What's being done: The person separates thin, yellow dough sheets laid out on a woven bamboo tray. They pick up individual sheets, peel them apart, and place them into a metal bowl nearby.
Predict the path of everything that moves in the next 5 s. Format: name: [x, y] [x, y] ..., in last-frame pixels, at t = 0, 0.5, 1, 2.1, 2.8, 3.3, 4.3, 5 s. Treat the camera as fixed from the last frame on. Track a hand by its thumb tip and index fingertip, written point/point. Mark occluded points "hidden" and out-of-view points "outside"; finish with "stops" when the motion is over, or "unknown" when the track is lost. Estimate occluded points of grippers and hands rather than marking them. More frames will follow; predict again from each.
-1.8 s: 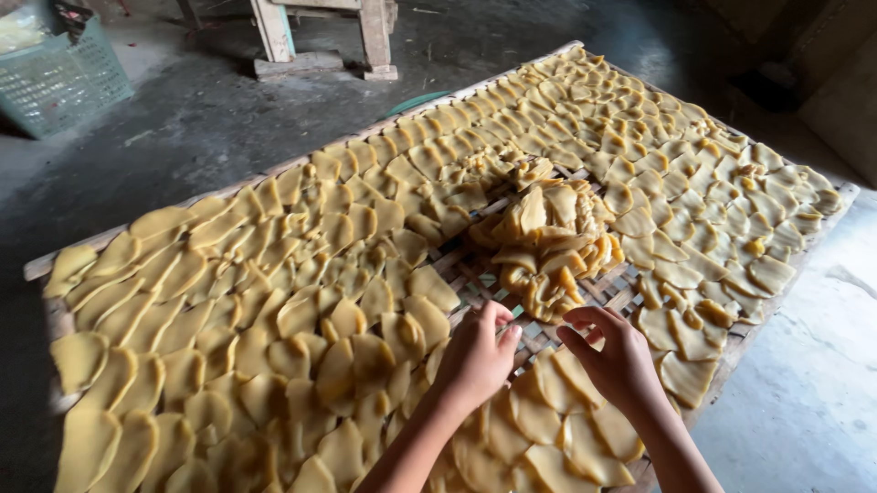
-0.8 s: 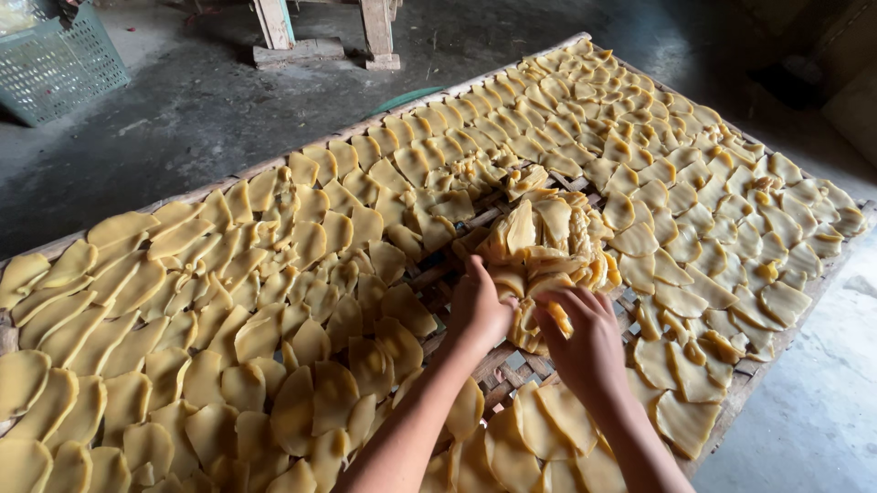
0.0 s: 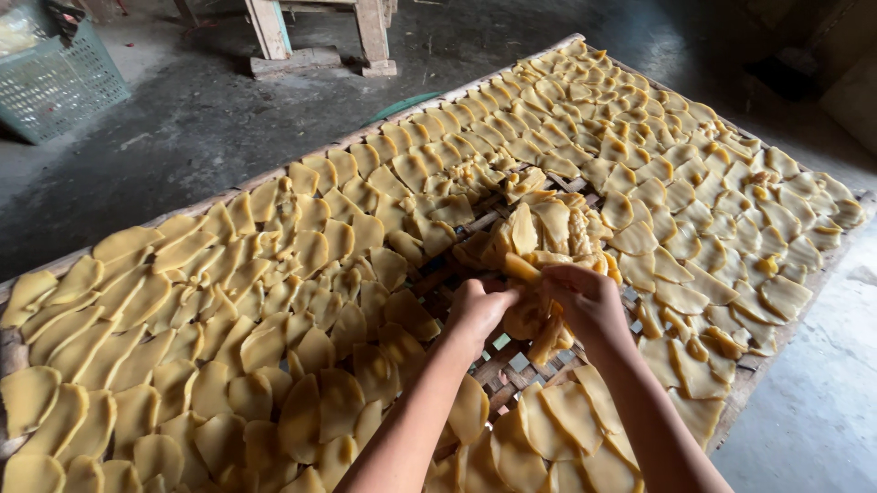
stack of yellow dough sheets: hidden [479, 288] [455, 304] [455, 304] [455, 304] [455, 304] [478, 298] [429, 355]
yellow dough sheet: [522, 270] [539, 267] [497, 403] [460, 466] [491, 447] [525, 387] hidden hidden
yellow dough sheet: hidden hidden hidden hidden [423, 442] [354, 418] hidden hidden
left hand: [521, 292]/[512, 294] [471, 253]/[451, 256] [493, 421]/[487, 404] [438, 489]/[442, 485] [389, 434]/[398, 430] [339, 414]/[335, 397] [418, 373]/[405, 355] [405, 414]/[416, 389]
right hand: [545, 281]/[541, 272] [563, 282]/[554, 269] [497, 453]/[496, 428] outside/[479, 467] [538, 448]/[530, 454] [537, 388]/[546, 363] [463, 352]/[464, 344] [463, 362]/[459, 326]

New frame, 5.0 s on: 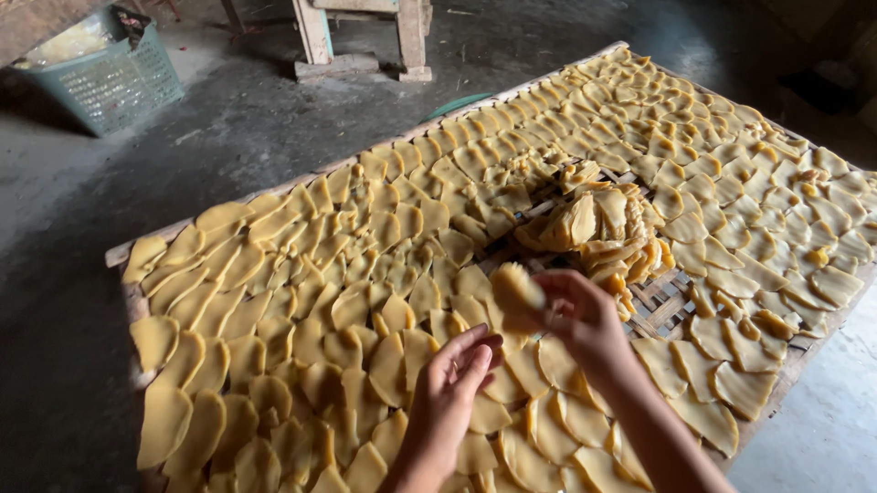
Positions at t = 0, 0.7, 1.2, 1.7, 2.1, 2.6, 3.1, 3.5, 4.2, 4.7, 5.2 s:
stack of yellow dough sheets: [517, 294] [321, 445] [294, 462] [288, 471] [220, 483] outside outside outside outside outside outside
yellow dough sheet: hidden hidden hidden hidden hidden hidden hidden hidden [324, 448] [305, 491] hidden
left hand: [482, 353]/[488, 337] [395, 448]/[396, 427] [392, 464]/[377, 432] [381, 472]/[369, 447] [281, 477]/[299, 461] [271, 484]/[291, 467] [325, 488]/[323, 466] [310, 482]/[315, 466] [286, 492]/[265, 462] outside/[190, 490] outside/[269, 485]
right hand: [533, 314]/[530, 283] [427, 444]/[424, 416] [407, 457]/[409, 433] [406, 449]/[401, 429] [389, 447]/[392, 433] [356, 475]/[329, 463] [321, 474]/[325, 453] [340, 458]/[336, 435] [343, 432]/[333, 417] [302, 490]/[290, 475] outside/[286, 481]

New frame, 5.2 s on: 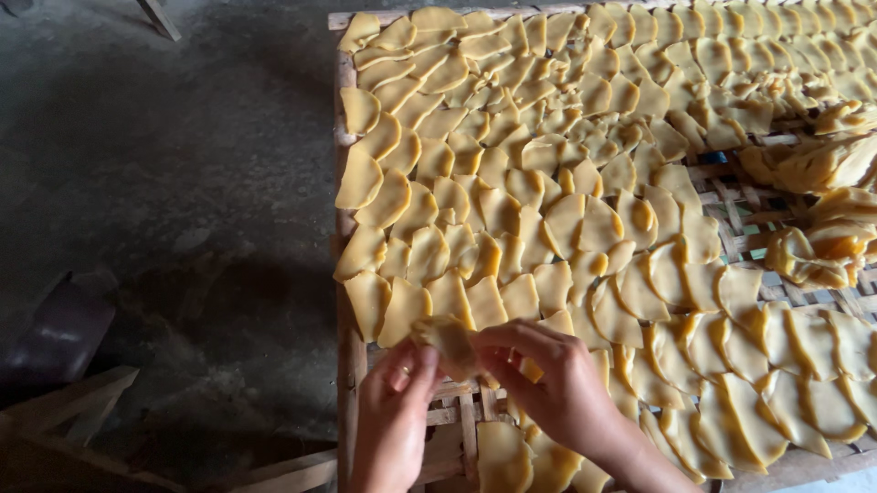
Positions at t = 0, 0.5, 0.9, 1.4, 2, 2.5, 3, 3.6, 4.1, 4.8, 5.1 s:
stack of yellow dough sheets: [447, 344] [470, 341] [473, 345] [459, 347] [397, 346] [446, 362] [475, 354] [476, 350] [469, 355] [370, 361] [381, 361]
yellow dough sheet: hidden hidden hidden [499, 343] [493, 401] [498, 402] hidden hidden hidden hidden hidden
left hand: [429, 354]/[444, 339] [467, 363]/[464, 338] [467, 362]/[469, 339] [460, 362]/[464, 343] [381, 350]/[388, 331] [431, 376]/[437, 366] [472, 379]/[475, 361] [472, 373]/[473, 354] [476, 373]/[470, 355] [346, 370]/[354, 352] [357, 365]/[366, 348]
right hand: [487, 362]/[479, 342] [491, 363]/[488, 342] [494, 358]/[494, 339] [493, 366]/[506, 345] [501, 404]/[485, 388] [517, 380]/[496, 355] [498, 373]/[496, 357] [496, 377]/[494, 353] [500, 364]/[497, 350] [480, 385]/[456, 370] [486, 376]/[459, 337]

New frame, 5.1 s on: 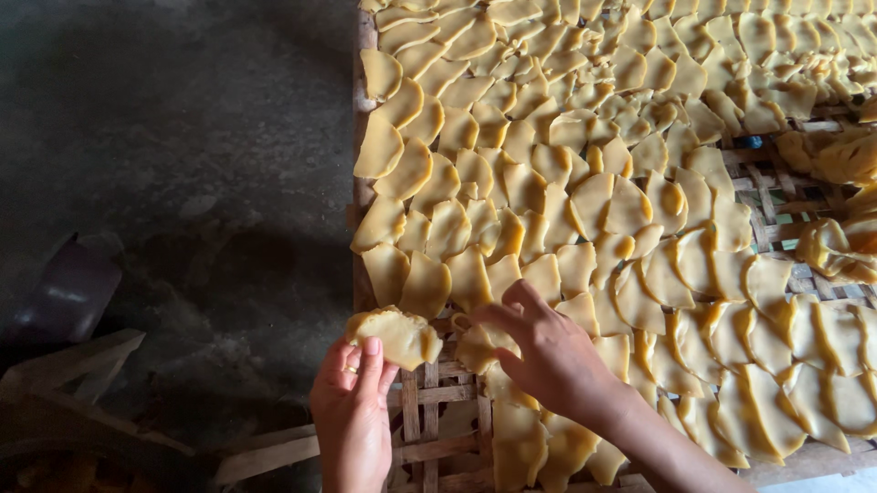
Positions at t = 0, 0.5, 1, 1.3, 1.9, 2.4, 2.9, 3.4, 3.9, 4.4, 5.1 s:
stack of yellow dough sheets: [395, 337] [423, 337] [385, 335] [421, 336] [448, 328] [436, 328] [403, 337] [318, 372] [362, 356] [342, 367] [352, 360]
yellow dough sheet: hidden hidden hidden hidden hidden hidden [474, 317] [445, 317] [440, 317] [440, 317] hidden
left hand: [370, 339]/[379, 323] [411, 341]/[412, 329] [350, 346]/[367, 326] [398, 347]/[413, 332] [444, 354]/[444, 332] [430, 336]/[433, 329] [378, 344]/[389, 329] [281, 362]/[293, 356] [326, 354]/[340, 346] [314, 361]/[326, 354] [309, 357]/[334, 342]
right hand: [500, 358]/[475, 317] [465, 354]/[470, 334] [471, 326]/[464, 313] [488, 332]/[464, 286] [460, 345]/[461, 332] [473, 335]/[469, 328] [490, 322]/[505, 295] [454, 338]/[452, 299] [445, 376]/[433, 324] [456, 359]/[452, 332] [464, 367]/[445, 313]

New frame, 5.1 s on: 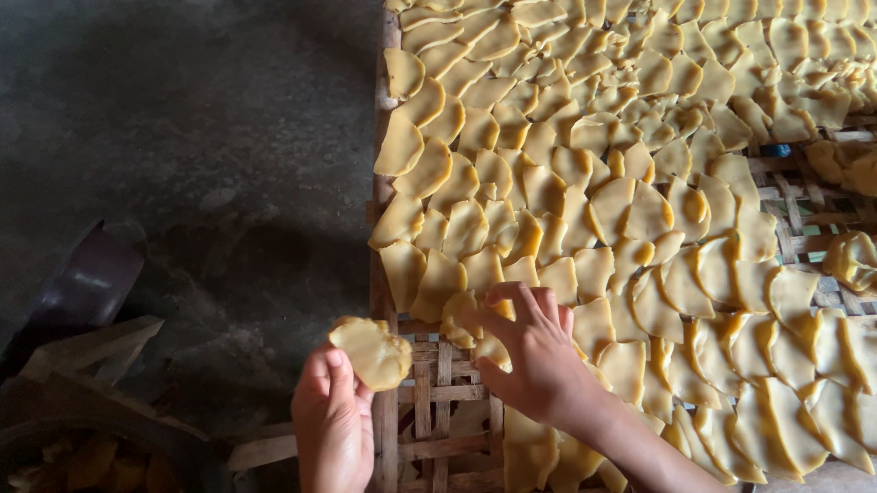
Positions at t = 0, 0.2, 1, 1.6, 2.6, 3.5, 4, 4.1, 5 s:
stack of yellow dough sheets: [371, 352] [418, 350] [460, 336] [458, 324] [425, 340] [307, 381] [328, 379] [337, 377] [344, 381]
yellow dough sheet: hidden hidden hidden hidden [471, 336] [439, 326] [413, 344] [409, 345] hidden
left hand: [330, 348]/[354, 333] [392, 351]/[410, 343] [454, 359]/[462, 347] [454, 349]/[453, 331] [413, 349]/[420, 345] [266, 389]/[275, 374] [288, 377]/[297, 361] [300, 374]/[309, 357] [316, 376]/[323, 363]
right hand: [483, 364]/[466, 309] [459, 359]/[456, 324] [471, 355]/[469, 337] [470, 344]/[470, 325] [489, 330]/[488, 313] [444, 320]/[430, 307] [430, 341]/[405, 320] [414, 375]/[395, 323] [392, 366]/[395, 352]

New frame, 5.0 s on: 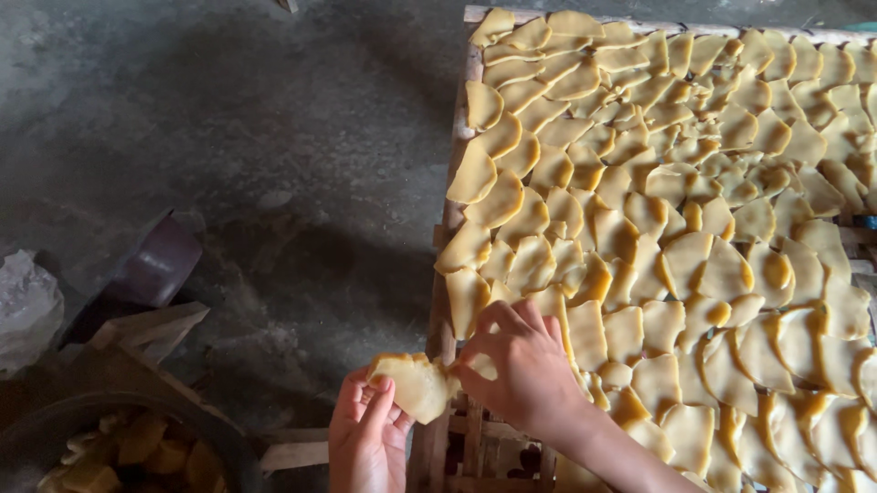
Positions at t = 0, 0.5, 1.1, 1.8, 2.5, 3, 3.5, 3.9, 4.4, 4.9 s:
stack of yellow dough sheets: [411, 385] [382, 385] [371, 374] [492, 370] [522, 354] [521, 360] [506, 365] [500, 366] [412, 339] [458, 359]
small yellow dough scrap: [448, 377] [468, 360] [473, 353] [480, 344] [480, 344] [480, 344] [480, 344] [480, 344] [480, 344] hidden
yellow dough sheet: hidden hidden hidden hidden hidden hidden [542, 368] [555, 353] [590, 321] [532, 402]
left hand: [385, 376]/[390, 364] [357, 381]/[357, 368] [328, 373]/[348, 357] [475, 389]/[481, 379] [524, 378]/[515, 373] [509, 382]/[513, 367] [491, 370]/[501, 360] [460, 371]/[475, 346] [363, 357]/[390, 341] [432, 371]/[437, 364]
right hand: [459, 377]/[463, 364] [470, 354]/[465, 339] [419, 450]/[443, 354] [491, 404]/[505, 372] [549, 376]/[543, 359] [544, 380]/[536, 368] [559, 356]/[560, 344] [549, 358]/[557, 329] [605, 333]/[601, 302] [544, 385]/[536, 373]

